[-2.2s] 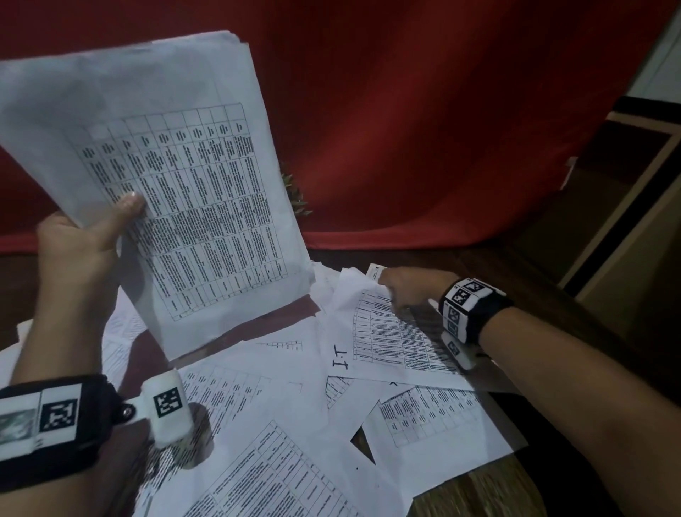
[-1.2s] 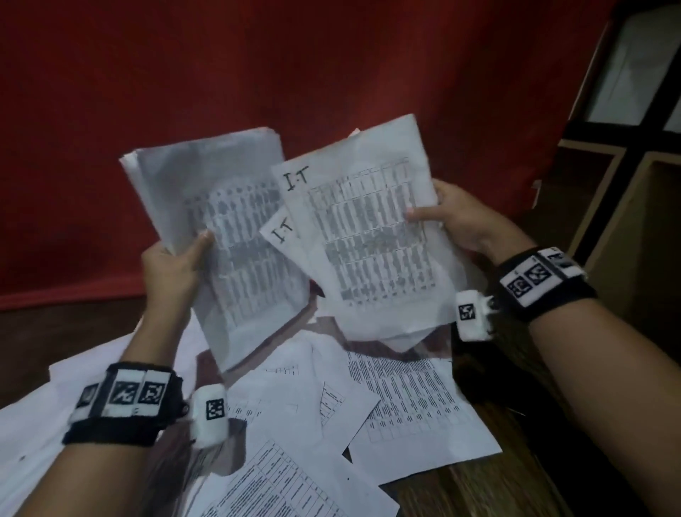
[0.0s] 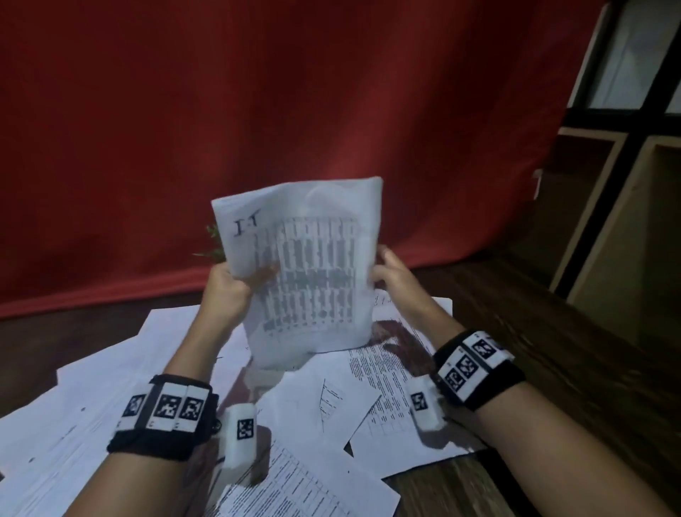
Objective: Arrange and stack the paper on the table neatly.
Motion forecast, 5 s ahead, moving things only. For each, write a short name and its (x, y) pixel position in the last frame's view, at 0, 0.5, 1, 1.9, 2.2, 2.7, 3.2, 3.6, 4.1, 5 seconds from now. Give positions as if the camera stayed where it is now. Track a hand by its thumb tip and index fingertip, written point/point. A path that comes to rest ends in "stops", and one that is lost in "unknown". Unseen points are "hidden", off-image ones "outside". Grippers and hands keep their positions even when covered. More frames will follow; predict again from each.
stack of printed papers: (305, 272) (198, 258) (161, 242) (187, 254) (189, 256) (193, 259) (300, 273) (307, 297) (316, 282) (253, 247)
printed table sheet: (399, 400) (403, 376) (410, 303) (397, 365) (397, 368) (362, 234) (337, 265) (333, 299) hidden hidden
left hand: (276, 265)/(273, 257) (177, 262)/(171, 253) (123, 250)/(136, 253) (168, 255)/(166, 248) (171, 254)/(163, 244) (171, 252)/(165, 248) (267, 256)/(266, 247) (264, 252)/(269, 255) (255, 226)/(276, 236) (222, 246)/(211, 239)
right hand: (368, 273)/(359, 255) (404, 346)/(422, 339) (421, 266)/(413, 262) (363, 337)/(345, 337) (371, 340)/(365, 337) (387, 217)/(386, 208) (376, 231)/(373, 219) (369, 266)/(368, 256) (360, 239)/(357, 235) (342, 301)/(348, 296)

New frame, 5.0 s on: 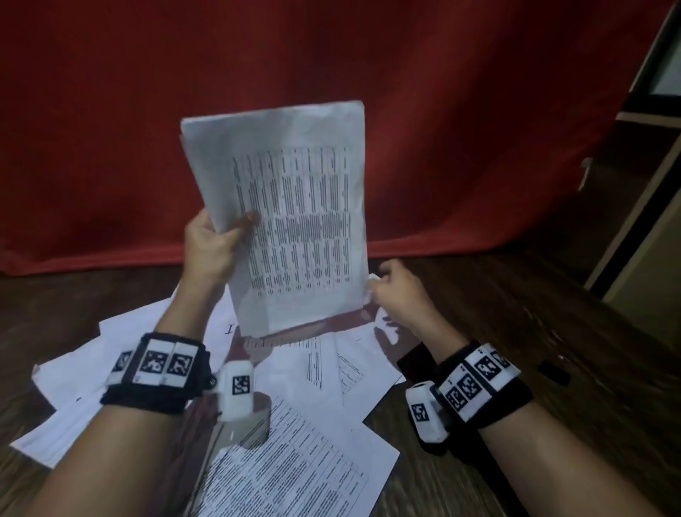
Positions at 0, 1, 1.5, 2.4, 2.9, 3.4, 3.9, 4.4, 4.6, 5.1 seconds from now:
stack of printed papers: (287, 219) (161, 205) (151, 205) (104, 192) (145, 197) (138, 201) (152, 204) (188, 208) (234, 222) (322, 240)
table sheet marked HR in red: hidden (338, 374) (335, 378) (335, 378) (335, 378) (335, 378) (335, 378) (301, 368) hidden hidden
table sheet marked I.T: hidden (253, 342) (253, 342) (316, 234) (346, 258) (354, 403) (360, 386) (322, 298) (310, 224) hidden
left hand: (257, 215)/(247, 208) (135, 210)/(117, 207) (124, 216)/(108, 212) (63, 204)/(65, 208) (95, 203)/(83, 216) (110, 208)/(100, 201) (123, 208)/(99, 205) (165, 213)/(152, 205) (224, 213)/(220, 208) (261, 182)/(274, 188)
right hand: (370, 279)/(375, 275) (382, 280)/(380, 284) (275, 349)/(276, 319) (360, 194)/(354, 197) (310, 179)/(315, 182) (275, 391)/(272, 390) (318, 363)/(317, 337) (336, 247)/(335, 245) (350, 170)/(350, 158) (374, 198)/(379, 187)

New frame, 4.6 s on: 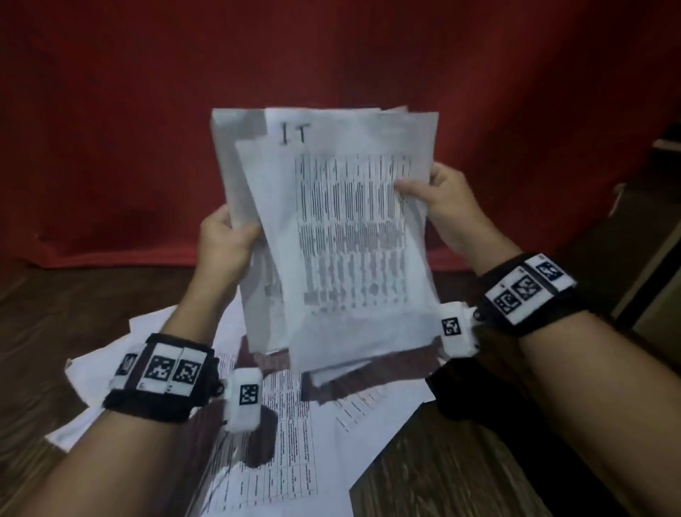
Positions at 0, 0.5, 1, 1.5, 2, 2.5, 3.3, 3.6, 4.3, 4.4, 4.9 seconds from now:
stack of printed papers: (277, 229) (362, 251) (362, 246) (353, 234) (198, 174) (127, 202) (116, 201) (121, 205) (211, 196) (257, 229) (356, 277)
printed table sheet: (271, 442) (271, 442) (271, 442) (271, 442) (243, 446) (312, 398) (309, 409) (308, 408) (307, 293) (310, 286) hidden
left hand: (267, 220)/(264, 214) (313, 192)/(317, 198) (324, 210)/(316, 201) (326, 232)/(321, 232) (182, 192)/(173, 177) (122, 218)/(121, 217) (101, 214)/(90, 215) (110, 217)/(104, 216) (219, 233)/(211, 229) (254, 241)/(251, 240) (296, 179)/(317, 197)
right hand: (395, 184)/(395, 173) (414, 213)/(420, 202) (410, 242)/(414, 222) (407, 251)/(408, 241) (265, 372)/(308, 361) (331, 321)/(322, 314) (314, 319)/(314, 319) (311, 316)/(307, 305) (354, 208)/(356, 188) (363, 200)/(376, 173) (410, 217)/(427, 201)

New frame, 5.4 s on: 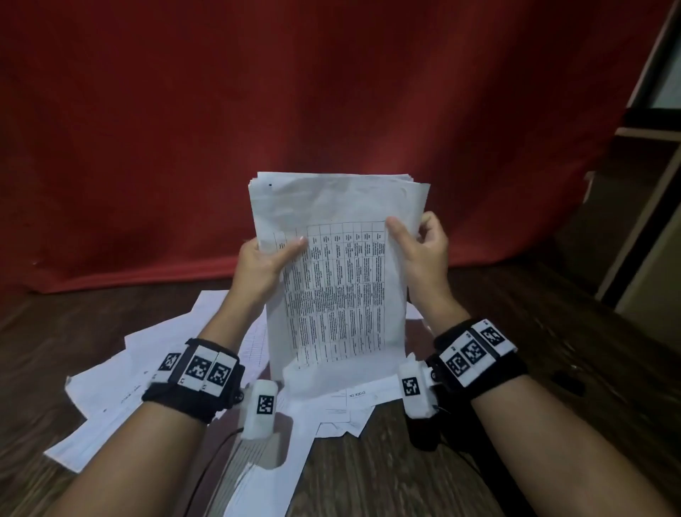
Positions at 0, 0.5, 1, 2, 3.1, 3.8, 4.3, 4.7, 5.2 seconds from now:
stack of printed papers: (337, 282) (329, 274) (327, 267) (325, 256) (510, 187) (521, 188) (494, 195) (485, 192) (500, 188)
stock card form: hidden hidden hidden hidden (356, 309) (313, 319) (297, 379) (322, 392) (322, 392)
stock card form: (351, 400) (351, 400) (351, 400) (351, 400) (351, 400) (351, 400) (351, 400) (369, 377) (392, 280)
left hand: (305, 242)/(300, 244) (293, 241)/(295, 238) (299, 236)/(292, 236) (293, 253)/(295, 254) (345, 284)/(340, 285) (247, 273)/(234, 265) (289, 330)/(271, 309) (388, 362)/(398, 343) (370, 228)/(370, 227)
right hand: (388, 220)/(406, 228) (375, 240)/(391, 212) (368, 249)/(370, 244) (363, 268)/(357, 265) (532, 204)/(520, 201) (549, 201)/(537, 200) (526, 201)/(515, 200) (514, 203)/(502, 203) (542, 199)/(530, 196)

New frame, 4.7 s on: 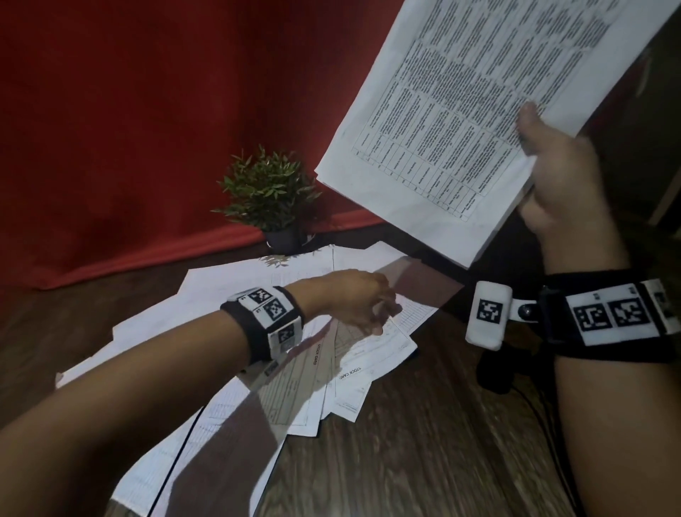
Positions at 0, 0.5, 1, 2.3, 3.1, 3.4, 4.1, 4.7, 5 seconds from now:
stack of printed papers: (479, 101) (500, 91) (507, 99) (351, 213) (349, 213) (347, 205) (462, 138) (458, 139) (449, 144)
stock card form: (372, 341) (380, 234) (250, 247) (336, 221) hidden hidden hidden hidden hidden
stock card form: hidden hidden hidden hidden hidden hidden (302, 326) (283, 333) (288, 335)
left hand: (382, 329)/(394, 305) (334, 176)/(335, 175) (232, 160)/(234, 168) (262, 159)/(267, 162) (306, 186)/(299, 178) (311, 197)/(313, 191) (276, 347)/(300, 313) (289, 319)/(305, 308) (307, 326)/(321, 317)
right hand: (518, 110)/(505, 113) (560, 94)/(545, 96) (554, 103)/(541, 104) (400, 200)/(393, 204) (392, 187)/(392, 179) (378, 218)/(384, 233) (485, 157)/(485, 172) (477, 160)/(474, 166) (469, 160)/(468, 170)

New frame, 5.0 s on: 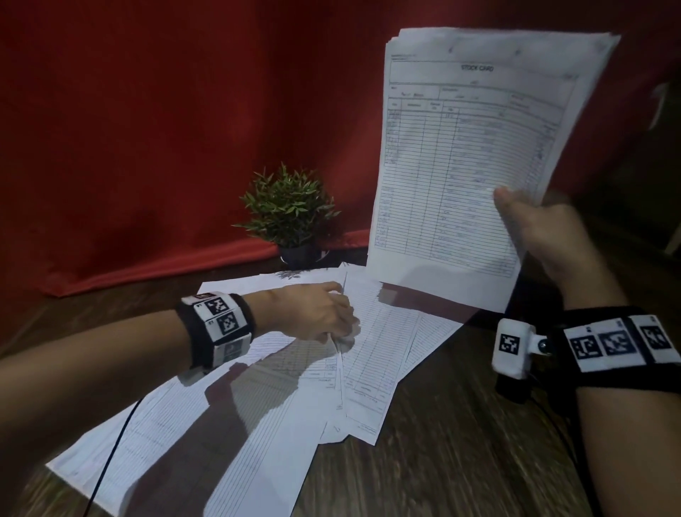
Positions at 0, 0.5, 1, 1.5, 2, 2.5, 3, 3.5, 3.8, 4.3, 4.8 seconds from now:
stack of printed papers: (473, 171) (478, 166) (490, 166) (389, 225) (394, 221) (439, 199) (475, 151) (464, 153) (451, 161) (463, 151) (483, 155)
stock card form: (303, 352) (365, 306) (372, 210) (381, 238) hidden hidden hidden hidden hidden hidden hidden
lined stock card form: (245, 458) (245, 458) (245, 458) (245, 458) (245, 458) (245, 458) (240, 444) (227, 354) (231, 371) (253, 348) (320, 385)
left hand: (323, 343)/(337, 335) (334, 230)/(330, 228) (315, 188)/(318, 189) (326, 200)/(315, 207) (340, 207)/(334, 207) (304, 385)/(293, 368) (296, 347)/(300, 337) (195, 304)/(190, 306) (225, 327)/(196, 333) (229, 305)/(226, 306) (361, 310)/(367, 311)
right hand: (494, 187)/(491, 196) (503, 181)/(498, 186) (480, 191)/(475, 194) (464, 188)/(424, 199) (426, 218)/(426, 220) (464, 199)/(473, 212) (512, 172)/(510, 178) (511, 168)/(500, 170) (498, 170)/(489, 172) (510, 165)/(505, 168) (531, 158)/(522, 172)

